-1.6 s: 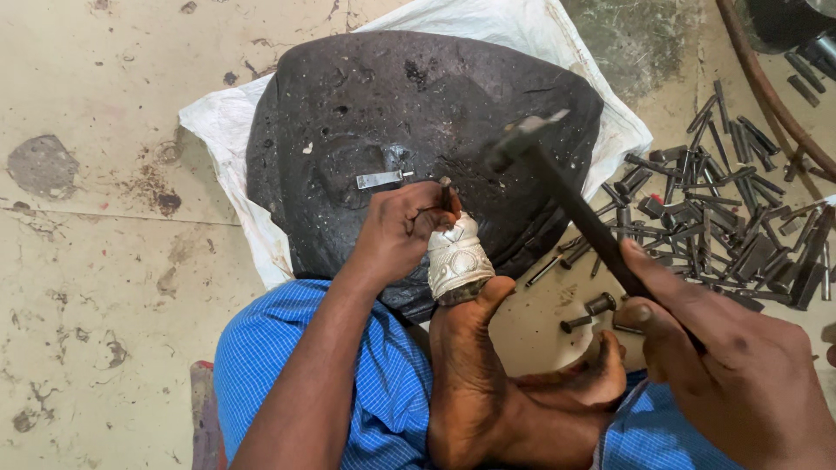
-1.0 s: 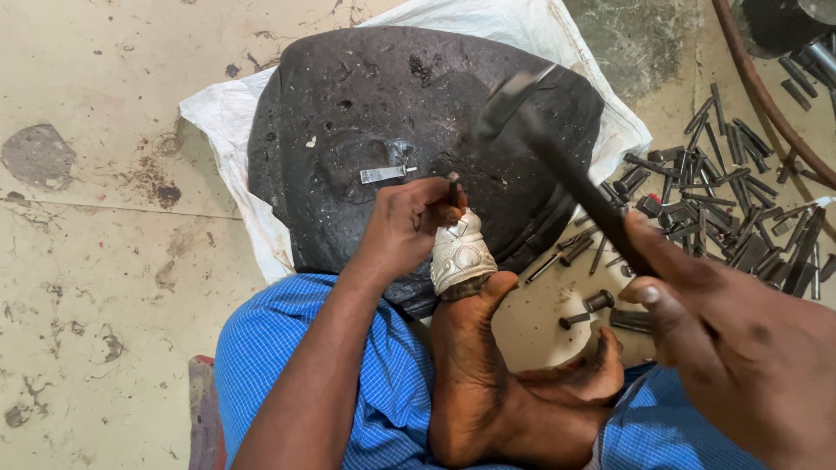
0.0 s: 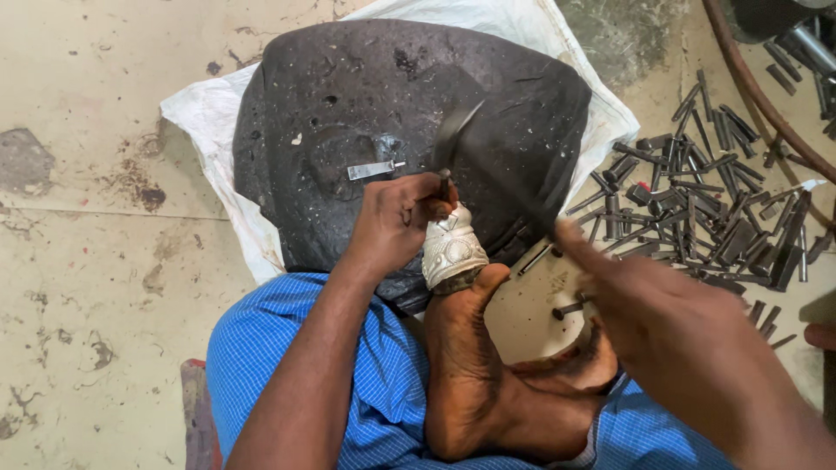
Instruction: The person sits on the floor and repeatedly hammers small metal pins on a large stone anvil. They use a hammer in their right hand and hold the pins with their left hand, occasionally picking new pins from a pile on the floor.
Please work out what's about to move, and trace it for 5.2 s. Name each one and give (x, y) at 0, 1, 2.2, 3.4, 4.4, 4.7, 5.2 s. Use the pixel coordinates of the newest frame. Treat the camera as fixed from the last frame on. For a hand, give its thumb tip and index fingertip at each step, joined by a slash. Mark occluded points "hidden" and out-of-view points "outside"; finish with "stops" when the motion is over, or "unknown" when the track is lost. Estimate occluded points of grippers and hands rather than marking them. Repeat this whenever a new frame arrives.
metal hammer with dark handle: (516, 196) (608, 173) (575, 204) (617, 258) (603, 238) (617, 204) (530, 241)
small steel punch: (445, 185) (438, 175) (458, 188) (400, 187) (427, 196) (429, 196) (437, 205)
left hand: (442, 201)/(449, 188) (424, 192)/(449, 193) (435, 204)/(459, 190) (412, 198)/(420, 179) (441, 215)/(439, 207) (441, 216)/(439, 207) (438, 221)/(437, 212)
right hand: (604, 300)/(582, 235) (651, 279)/(660, 219) (613, 305)/(610, 255) (631, 357)/(650, 306) (636, 360)/(659, 300) (633, 356)/(648, 291) (583, 347)/(576, 301)

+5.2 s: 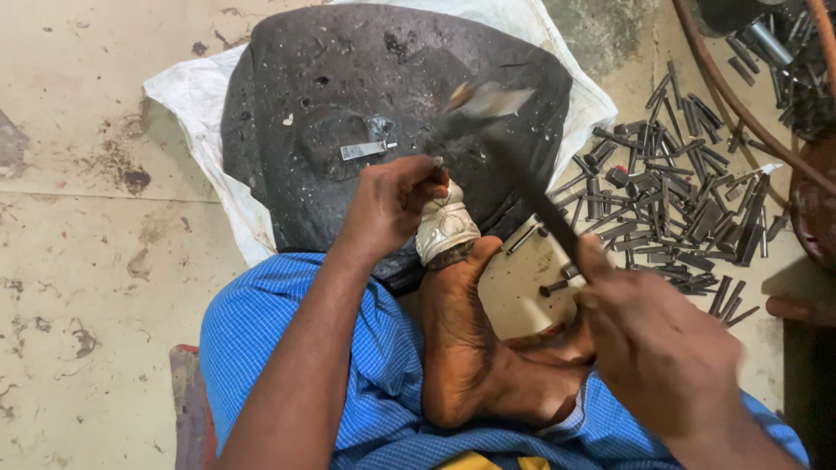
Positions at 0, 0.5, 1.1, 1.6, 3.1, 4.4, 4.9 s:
metal hammer with dark handle: (533, 193) (525, 197) (544, 210) (602, 206) (591, 209) (542, 220) (523, 232)
small steel punch: (438, 172) (443, 178) (449, 183) (417, 161) (442, 166) (446, 186) (446, 197)
left hand: (439, 189)/(437, 180) (439, 191)/(439, 177) (449, 197)/(447, 175) (426, 175)/(427, 164) (442, 187)/(439, 179) (445, 199)/(444, 179) (445, 203)/(445, 187)
right hand: (582, 290)/(577, 244) (583, 295)/(577, 249) (583, 302)/(581, 261) (623, 287)/(639, 241) (619, 304)/(633, 248) (578, 308)/(580, 267) (576, 321)/(572, 276)

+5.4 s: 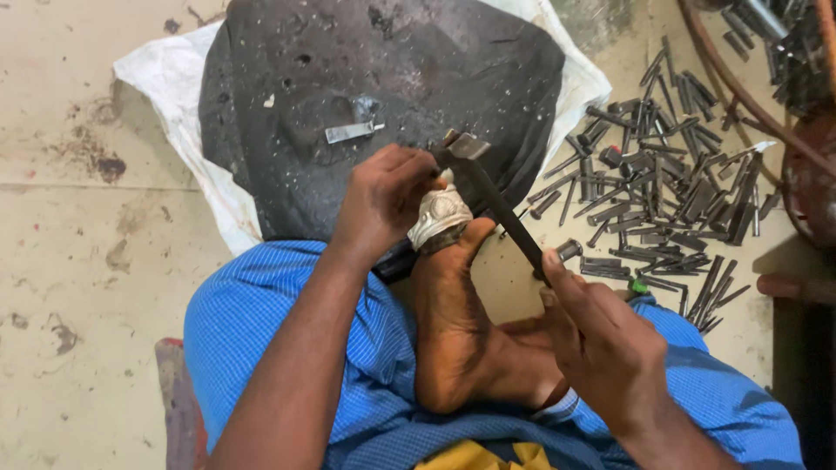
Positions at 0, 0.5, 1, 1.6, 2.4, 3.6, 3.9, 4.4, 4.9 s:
metal hammer with dark handle: (506, 218) (517, 220) (557, 262) (591, 247) (526, 193) (535, 240) (602, 239) (580, 251) (562, 241)
small steel punch: (435, 174) (432, 173) (401, 140) (429, 147) (446, 155) (454, 174) (420, 154) (441, 165) (449, 171)
left hand: (440, 187)/(432, 172) (434, 179)/(433, 164) (409, 146)/(408, 142) (421, 164)/(429, 154) (441, 170)/(445, 144) (444, 187)/(446, 172) (419, 165)/(431, 152) (441, 184)/(441, 167) (445, 192)/(447, 172)
right hand: (558, 303)/(556, 259) (558, 306)/(569, 267) (571, 335)/(586, 296) (599, 329)/(619, 288) (581, 271)/(586, 218) (567, 314)/(585, 280) (587, 321)/(619, 278) (577, 328)/(600, 284) (574, 320)/(592, 278)

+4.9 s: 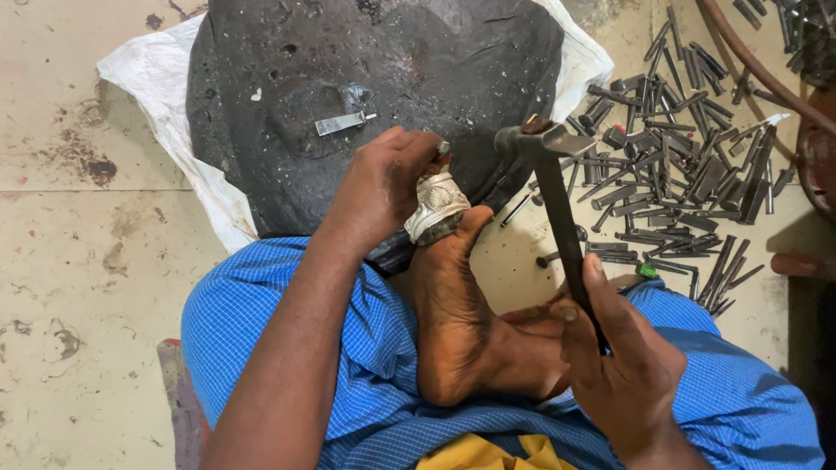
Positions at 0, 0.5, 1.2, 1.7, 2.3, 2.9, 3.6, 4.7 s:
metal hammer with dark handle: (562, 222) (612, 216) (507, 219) (531, 221) (508, 229) (553, 243) (502, 220) (600, 200)
small steel punch: (440, 154) (442, 157) (438, 157) (440, 159) (436, 165) (411, 144) (429, 160) (420, 124)
left hand: (438, 177)/(438, 155) (434, 178)/(440, 156) (439, 179)/(440, 159) (435, 178)/(432, 159) (425, 178)/(439, 157) (421, 173)/(423, 146) (420, 176)/(431, 150) (420, 149)/(422, 129)
right hand: (577, 305)/(594, 260) (603, 303)/(629, 262) (555, 303)/(556, 273) (554, 296)/(558, 273) (552, 309)/(558, 269) (567, 315)/(582, 275) (553, 304)/(558, 273) (610, 278)/(630, 235)

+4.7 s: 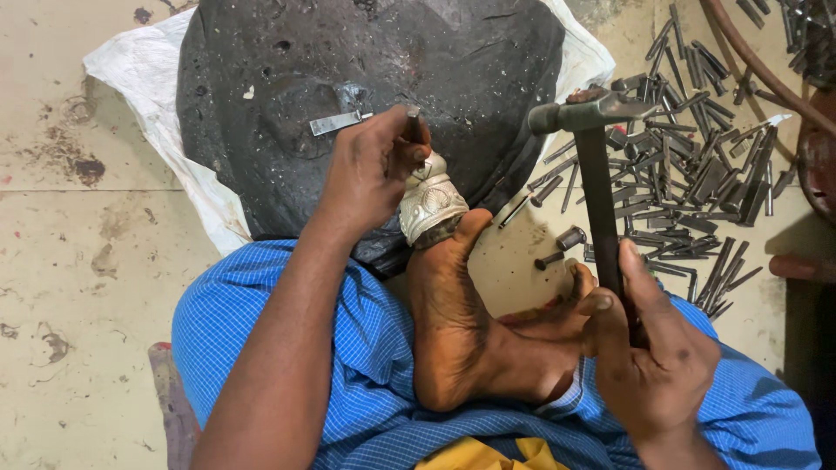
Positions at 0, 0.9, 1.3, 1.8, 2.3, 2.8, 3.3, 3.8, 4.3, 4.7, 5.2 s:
metal hammer with dark handle: (601, 209) (570, 195) (527, 215) (580, 214) (576, 204) (523, 175) (513, 207) (519, 220) (516, 220) (623, 254) (566, 251)
small steel punch: (415, 128) (447, 145) (445, 152) (418, 145) (418, 144) (429, 146) (438, 153) (442, 156) (446, 157) (356, 120) (401, 134)
left hand: (415, 153)/(418, 133) (436, 168)/(429, 158) (429, 170)/(440, 157) (419, 164)/(423, 150) (422, 167)/(424, 154) (430, 171)/(425, 156) (435, 172)/(428, 158) (435, 175)/(433, 161) (429, 180)/(431, 167) (360, 124)/(388, 117) (414, 165)/(415, 152)
right hand: (610, 289)/(632, 246) (571, 289)/(578, 253) (563, 293)/(575, 254) (589, 294)/(610, 253) (596, 293)/(616, 244) (572, 277)/(575, 219) (569, 297)/(569, 249) (555, 300)/(569, 263) (559, 307)/(570, 268) (581, 319)/(622, 278) (562, 324)/(588, 275)

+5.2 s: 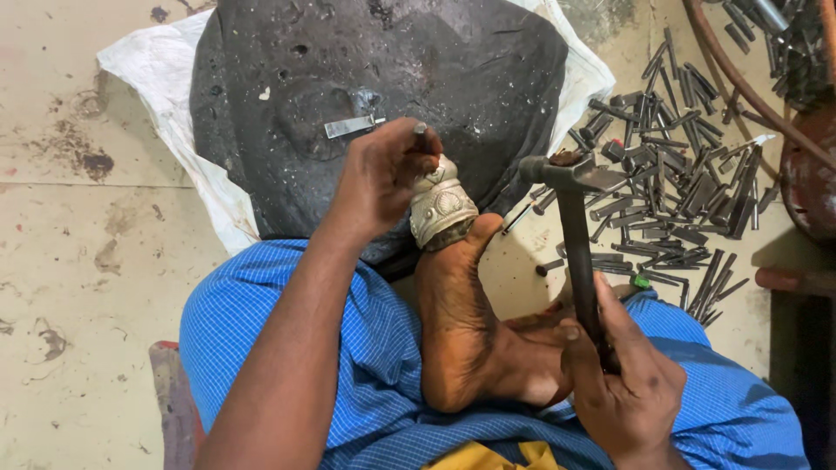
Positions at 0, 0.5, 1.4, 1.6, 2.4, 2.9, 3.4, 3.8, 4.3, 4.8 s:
metal hammer with dark handle: (579, 255) (598, 238) (532, 234) (571, 234) (593, 222) (565, 193) (544, 235) (536, 244) (581, 249) (537, 259)
small steel punch: (421, 138) (439, 154) (452, 168) (405, 142) (444, 133) (470, 147) (478, 166) (482, 171) (352, 92) (374, 79)
left hand: (431, 169)/(433, 156) (435, 173)/(438, 160) (452, 178)/(451, 160) (438, 144)/(432, 124) (451, 150)/(441, 146) (456, 163)/(451, 152) (456, 176)/(468, 166) (458, 187)/(472, 174) (388, 95)/(383, 87) (399, 88)/(395, 81)
right hand: (574, 325)/(600, 278) (581, 312)/(607, 264) (548, 301)/(559, 262) (573, 302)/(590, 263) (592, 299)/(619, 250) (578, 270)/(595, 223) (560, 300)/(575, 267) (553, 307)/(569, 275) (576, 290)/(588, 250) (545, 263)/(534, 241)

